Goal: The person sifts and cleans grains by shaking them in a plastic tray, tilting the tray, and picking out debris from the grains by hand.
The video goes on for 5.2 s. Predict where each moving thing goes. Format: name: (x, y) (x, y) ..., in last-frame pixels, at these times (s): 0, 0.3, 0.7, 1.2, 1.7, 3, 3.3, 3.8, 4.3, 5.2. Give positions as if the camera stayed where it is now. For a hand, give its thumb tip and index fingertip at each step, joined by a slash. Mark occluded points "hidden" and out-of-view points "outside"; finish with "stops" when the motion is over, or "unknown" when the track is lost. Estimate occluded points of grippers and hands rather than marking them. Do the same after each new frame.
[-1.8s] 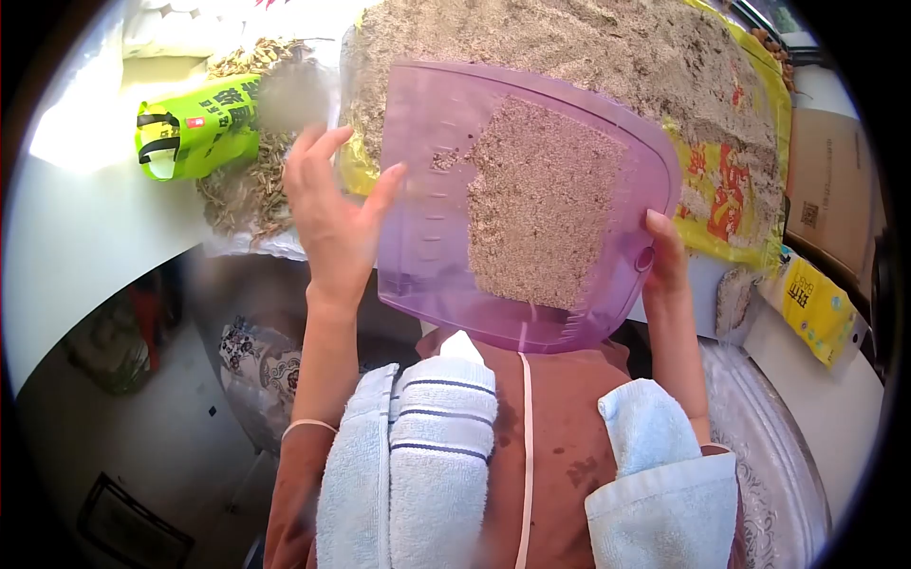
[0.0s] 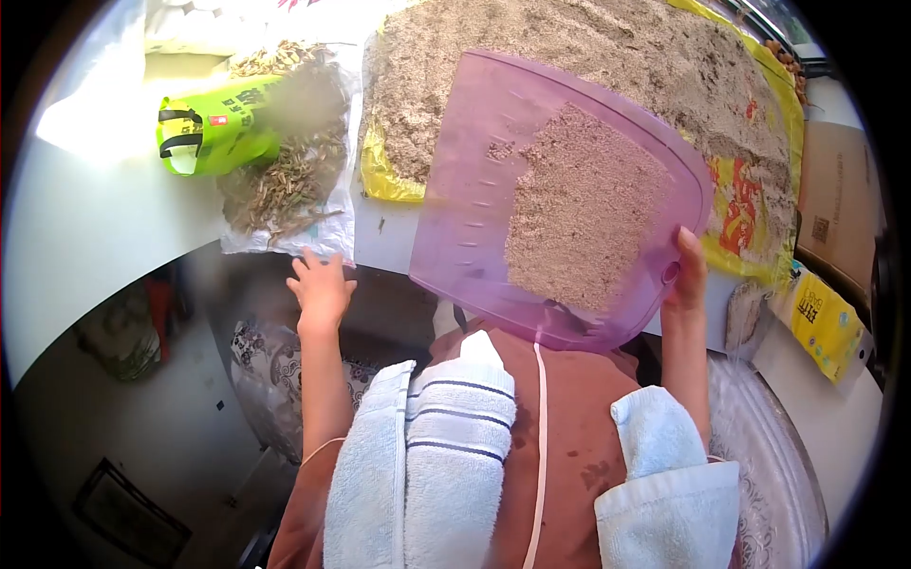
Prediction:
left hand: (364, 265)/(354, 245) (453, 179)/(420, 147) (484, 147)/(442, 118) (502, 153)/(440, 112) (467, 130)/(458, 112) (467, 130)/(464, 116) (433, 132)/(454, 122) (447, 131)/(459, 122) (450, 136)/(462, 123) (343, 326)/(331, 317)

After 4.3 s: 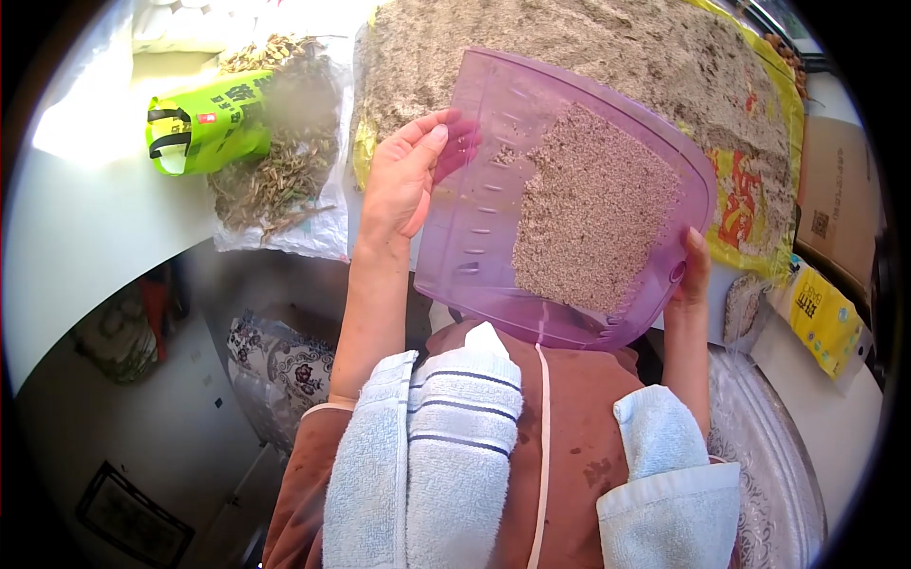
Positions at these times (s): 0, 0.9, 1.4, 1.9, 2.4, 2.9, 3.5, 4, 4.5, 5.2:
purple plastic tray of grains: (568, 201) (565, 205) (574, 188) (559, 163) (498, 315) (443, 467) (473, 508) (461, 522) (441, 503) (435, 554)
left hand: (444, 129)/(456, 115) (338, 323)/(325, 314) (547, 198)/(528, 117) (427, 229)/(447, 169) (387, 296)/(416, 247) (358, 436)/(395, 400) (440, 488)/(461, 463) (445, 514)/(472, 496) (434, 492)/(461, 470) (414, 551)/(446, 536)
right hand: (689, 232)/(659, 196) (683, 222)/(655, 196) (689, 219)/(659, 188) (691, 262)/(663, 199) (602, 336)/(614, 277) (505, 505)/(534, 476) (508, 539)/(528, 517) (482, 547)/(506, 534) (463, 534)/(484, 520) outside/(475, 564)

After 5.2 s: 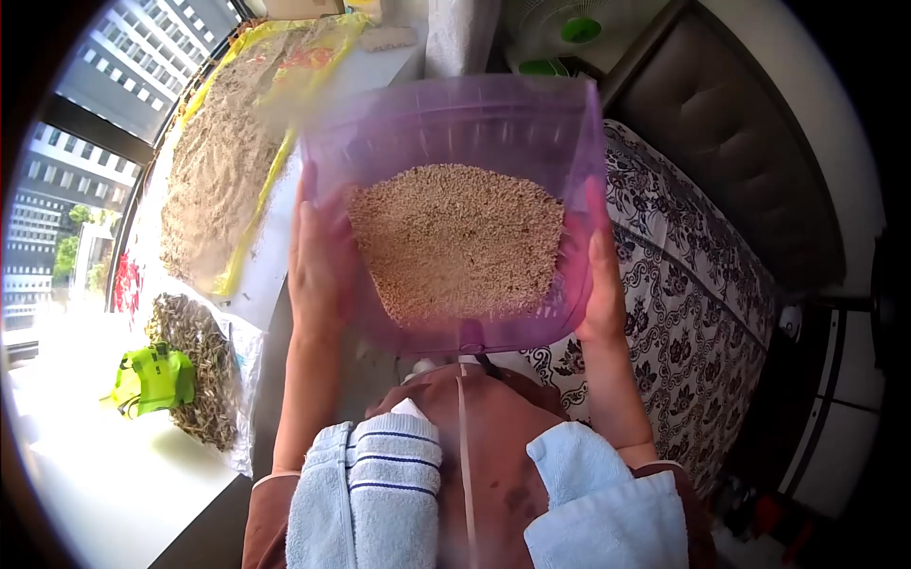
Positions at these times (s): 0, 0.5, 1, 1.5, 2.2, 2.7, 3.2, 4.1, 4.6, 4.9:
purple plastic tray of grains: (454, 220) (474, 256) (474, 245) (474, 259) (451, 257) (425, 269) (407, 284) (395, 284) (387, 287) (417, 270)
left hand: (313, 204)/(320, 171) (384, 219)/(375, 190) (341, 236)/(339, 196) (398, 227)/(380, 190) (359, 248)/(357, 230) (343, 284)/(342, 266) (327, 301)/(330, 286) (317, 301)/(322, 289) (309, 302)/(315, 290) (353, 297)/(346, 285)

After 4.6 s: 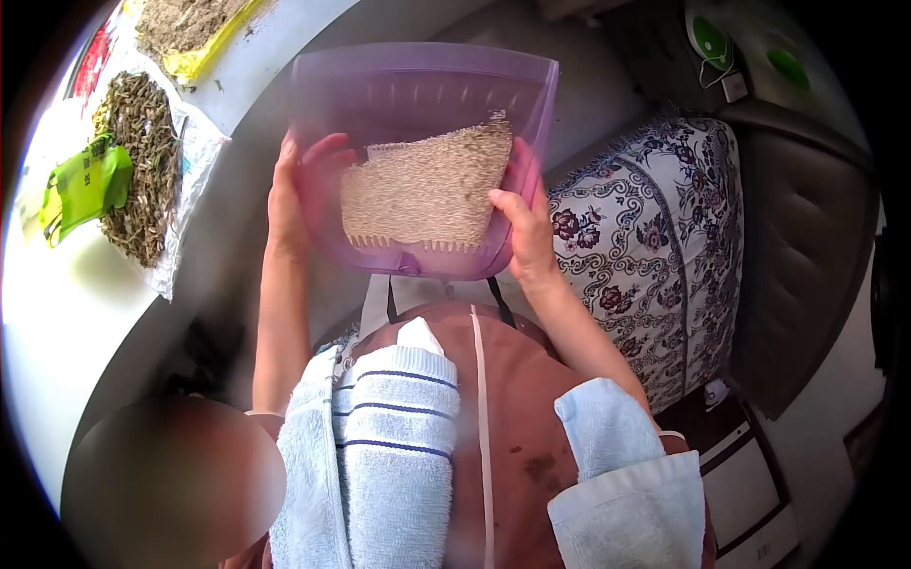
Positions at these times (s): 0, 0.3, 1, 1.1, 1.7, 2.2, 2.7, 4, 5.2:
purple plastic tray of grains: (424, 164) (479, 163) (427, 160) (427, 154) (467, 159) (450, 165) (427, 173) (520, 177) (394, 257)
left hand: (295, 140)/(313, 115) (370, 161)/(363, 129) (302, 143)/(318, 120) (309, 136)/(323, 114) (358, 145)/(357, 120) (336, 156)/(339, 128) (302, 164)/(317, 137) (252, 260)/(247, 228) (331, 238)/(341, 209)
right hand: (503, 189)/(519, 138) (567, 170)/(554, 125) (506, 185)/(521, 134) (513, 179)/(523, 130) (555, 170)/(547, 126) (538, 177)/(534, 133) (508, 183)/(512, 140) (685, 264)/(630, 195) (587, 318)/(536, 233)

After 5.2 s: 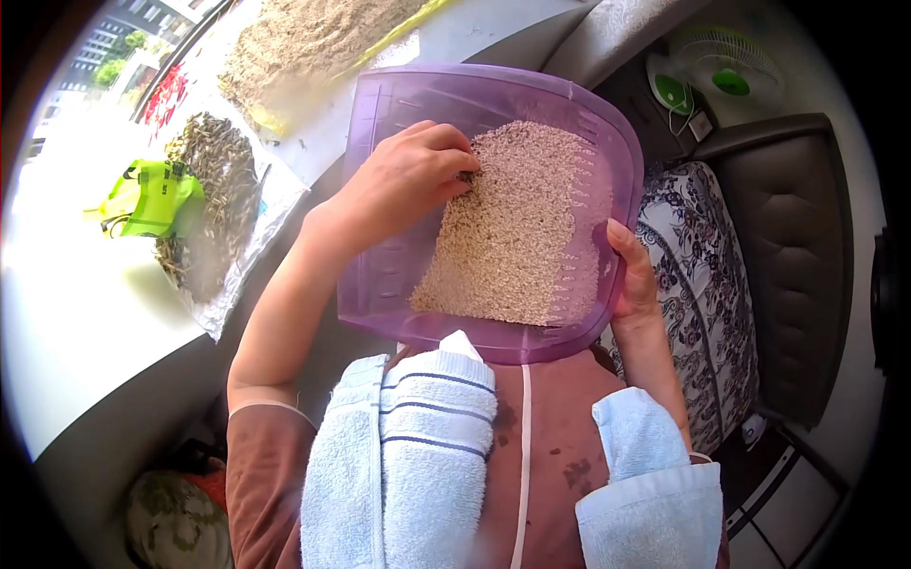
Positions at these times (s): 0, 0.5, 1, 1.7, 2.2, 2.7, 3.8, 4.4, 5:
purple plastic tray of grains: (490, 216) (490, 222) (494, 224) (506, 226) (495, 226) stops
left hand: (462, 184)/(473, 164) (429, 182)/(438, 171) (460, 166)/(464, 156) (458, 176)/(462, 166) (438, 196)/(439, 187) (427, 193)/(437, 173) (377, 197)/(379, 182) (400, 169)/(392, 151) (390, 155)/(381, 141)
right hand: (614, 221)/(571, 196) (612, 236)/(573, 207) (613, 242)/(573, 211) (622, 246)/(583, 212) (622, 243)/(577, 214) (618, 244)/(580, 217) (624, 248)/(586, 220) (618, 252)/(582, 220) (619, 259)/(581, 227)

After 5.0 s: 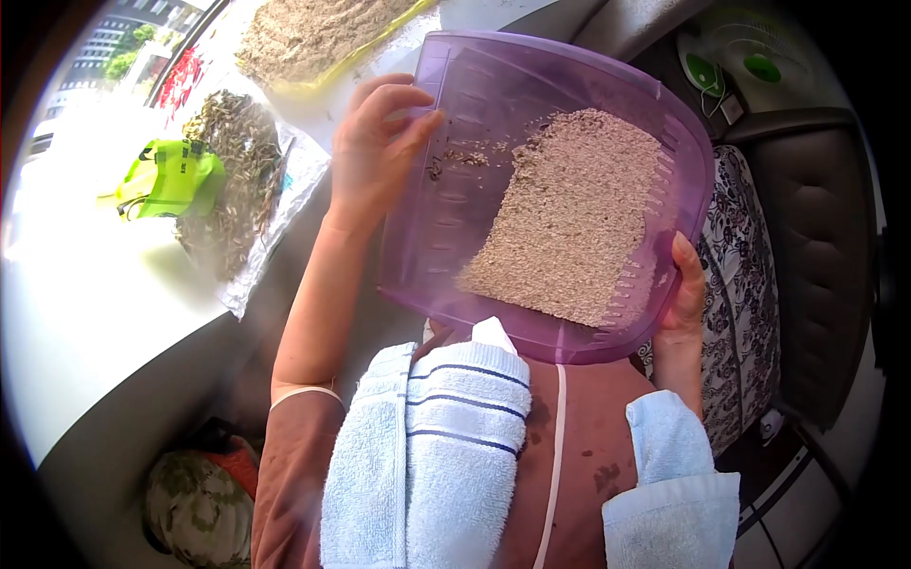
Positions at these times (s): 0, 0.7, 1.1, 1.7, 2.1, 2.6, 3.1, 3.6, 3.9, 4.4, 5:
purple plastic tray of grains: (551, 198) (553, 200) (569, 206) (588, 218) (589, 219) (591, 216) (594, 211) (590, 208) stops
left hand: (439, 115)/(428, 100) (449, 138)/(419, 94) (441, 142)/(438, 120) (469, 160)/(443, 126) (528, 171)/(470, 104) (520, 145)/(477, 96) (488, 109)/(492, 94) (505, 133)/(489, 94) (461, 94)/(490, 98) (469, 105)/(487, 99) (446, 108)/(441, 100)
right hand: (678, 235)/(636, 201) (683, 241)/(640, 203) (696, 255)/(653, 212) (703, 271)/(665, 231) (703, 275)/(669, 235) (706, 274)/(668, 233) (709, 268)/(673, 230) (705, 263)/(668, 224) stops

